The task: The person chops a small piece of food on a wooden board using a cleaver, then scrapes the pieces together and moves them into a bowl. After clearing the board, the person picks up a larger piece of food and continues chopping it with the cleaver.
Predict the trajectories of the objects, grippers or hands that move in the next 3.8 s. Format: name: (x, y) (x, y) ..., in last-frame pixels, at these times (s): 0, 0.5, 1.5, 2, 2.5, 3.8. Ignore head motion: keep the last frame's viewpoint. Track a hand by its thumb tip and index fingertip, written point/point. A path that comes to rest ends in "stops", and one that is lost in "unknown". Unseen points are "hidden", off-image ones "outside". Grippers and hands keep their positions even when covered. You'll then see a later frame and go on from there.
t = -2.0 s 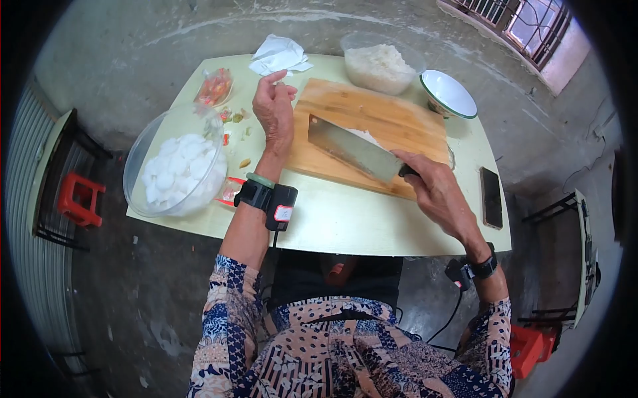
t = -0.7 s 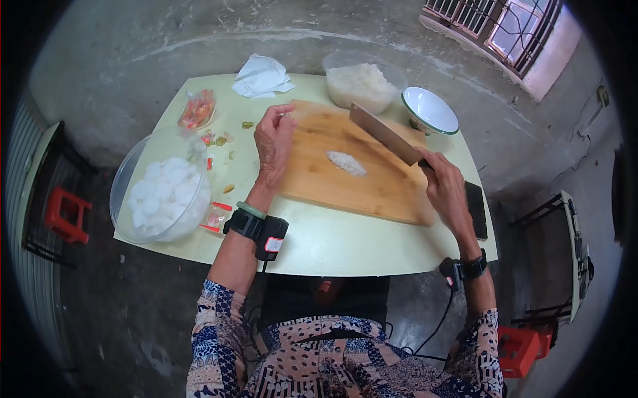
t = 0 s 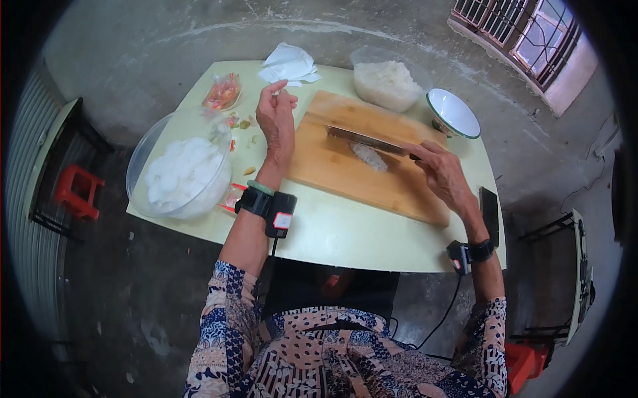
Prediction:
steel cleaver with black handle: (371, 142) (400, 152) (400, 165) (455, 196) (458, 188) (474, 242)
left hand: (284, 93)/(287, 82) (265, 86)/(273, 78) (286, 160)/(291, 145) (309, 142)/(315, 126) (293, 145)/(296, 126) (319, 185)/(329, 169)
right hand: (423, 164)/(407, 148) (436, 195)/(430, 174) (420, 207)/(415, 182) (458, 242)/(463, 219) (458, 245)/(471, 214) (505, 271)/(503, 254)

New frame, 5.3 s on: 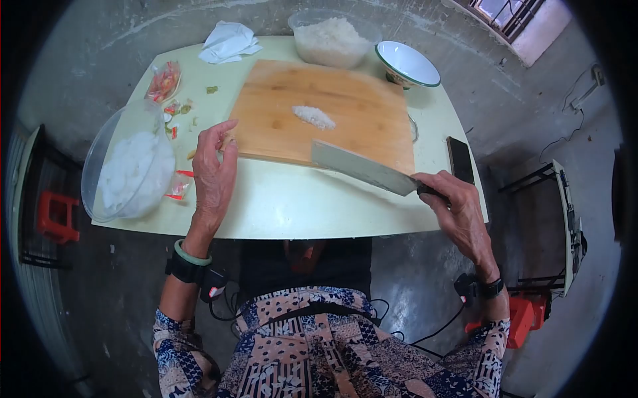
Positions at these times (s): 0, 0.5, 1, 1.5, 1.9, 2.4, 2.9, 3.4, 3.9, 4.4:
steel cleaver with black handle: (369, 169) (386, 134) (372, 135) (350, 116) (344, 98) (332, 98) (323, 98) (312, 99) (307, 95) (306, 90)
left hand: (229, 143)/(231, 124) (259, 144)/(261, 130) (298, 126)/(302, 107) (295, 90)/(299, 79) (267, 84)/(271, 72) (262, 85)/(266, 74) (261, 82)/(264, 70) stops
right hand: (429, 194)/(421, 176) (431, 178)/(421, 149) (403, 184)/(395, 150) (380, 167)/(373, 128) (370, 151)/(368, 113) (360, 145)/(357, 112) (348, 140)/(346, 108) (340, 134)/(337, 102) (334, 129)/(333, 97) (331, 126)/(328, 92)

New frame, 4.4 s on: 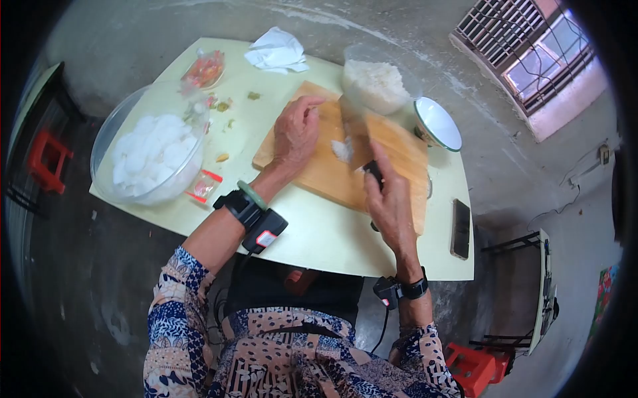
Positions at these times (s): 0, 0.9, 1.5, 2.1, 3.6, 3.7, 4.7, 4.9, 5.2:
steel cleaver with black handle: (357, 135) (346, 134) (347, 143) (348, 150) (352, 161) (353, 159) (390, 143) (386, 144) (378, 140)
left hand: (312, 110)/(318, 98) (302, 106)/(304, 94) (303, 106)/(306, 92) (304, 106)/(309, 94) (315, 120)/(319, 105) (267, 156)/(276, 131) (334, 146)/(344, 135) (333, 136)/(345, 128) (316, 113)/(328, 104)
right hand: (371, 174)/(375, 142) (361, 174)/(364, 144) (369, 178)/(367, 147) (370, 185)/(372, 156) (376, 197)/(374, 177) (382, 196)/(379, 173) (401, 201)/(407, 164) (403, 202)/(406, 163) (395, 199)/(399, 160)

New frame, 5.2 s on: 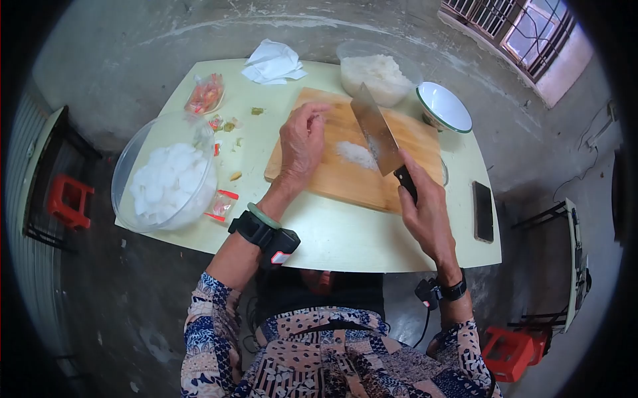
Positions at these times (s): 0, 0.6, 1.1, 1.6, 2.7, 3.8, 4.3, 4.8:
steel cleaver with black handle: (378, 134) (366, 139) (359, 140) (353, 135) (339, 140) (356, 132) (397, 146) (371, 143)
left hand: (315, 118)/(325, 107) (315, 115)/(323, 105) (308, 115)/(315, 102) (305, 113)/(310, 100) (299, 110)/(304, 95) (301, 112)/(306, 99) (334, 142)/(337, 135) (337, 143)/(343, 135)
right hand: (404, 190)/(402, 151) (400, 188)/(395, 148) (395, 186)/(391, 146) (387, 187)/(383, 148) (374, 182)/(366, 145) (389, 183)/(386, 147) (419, 195)/(420, 161) (401, 192)/(398, 155)

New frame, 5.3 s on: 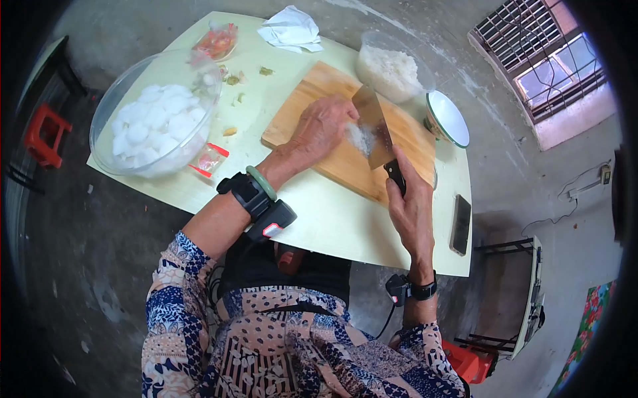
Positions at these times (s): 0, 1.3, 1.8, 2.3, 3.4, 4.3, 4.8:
steel cleaver with black handle: (376, 132) (375, 129) (376, 134) (373, 133) (405, 150) (373, 136) (374, 136)
left hand: (336, 122)/(350, 115) (326, 104)/(344, 94) (328, 108)/(345, 101) stops
right hand: (394, 181)/(398, 146) (396, 180)/(398, 147) (396, 185)/(399, 152) (393, 184)/(396, 152) (416, 198)/(425, 169) (391, 189)/(395, 154) (397, 187)/(401, 155)

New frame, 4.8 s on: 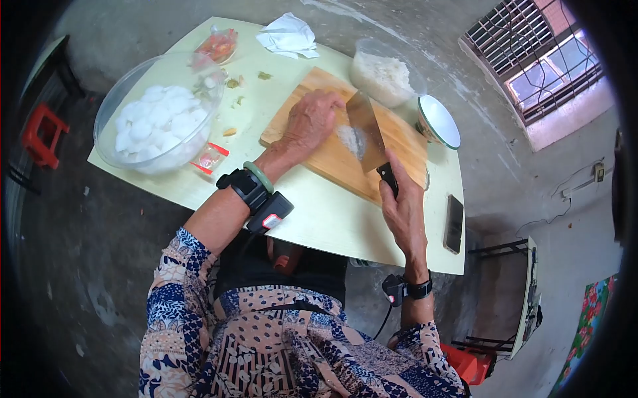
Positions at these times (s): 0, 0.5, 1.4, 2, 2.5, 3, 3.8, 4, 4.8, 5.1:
steel cleaver with black handle: (368, 136) (375, 138) (376, 147) (368, 134) (364, 134) (358, 135) (364, 137) (367, 132) (369, 139) (373, 140)
left hand: (328, 109)/(338, 104) (326, 109)/(337, 103) (325, 108)/(335, 102) (325, 107)/(334, 102) (324, 107)/(335, 100) (321, 90)/(325, 75) (322, 94)/(327, 79) (320, 94)/(326, 79) (321, 96)/(328, 83) (322, 97)/(329, 84)
right hand: (391, 185)/(394, 154) (395, 185)/(403, 153) (392, 191)/(398, 167) (390, 187)/(392, 156) (385, 185)/(387, 153) (381, 186)/(383, 155) (388, 186)/(391, 158) (388, 185)/(391, 159) (392, 187)/(394, 161) (395, 189)/(396, 163)

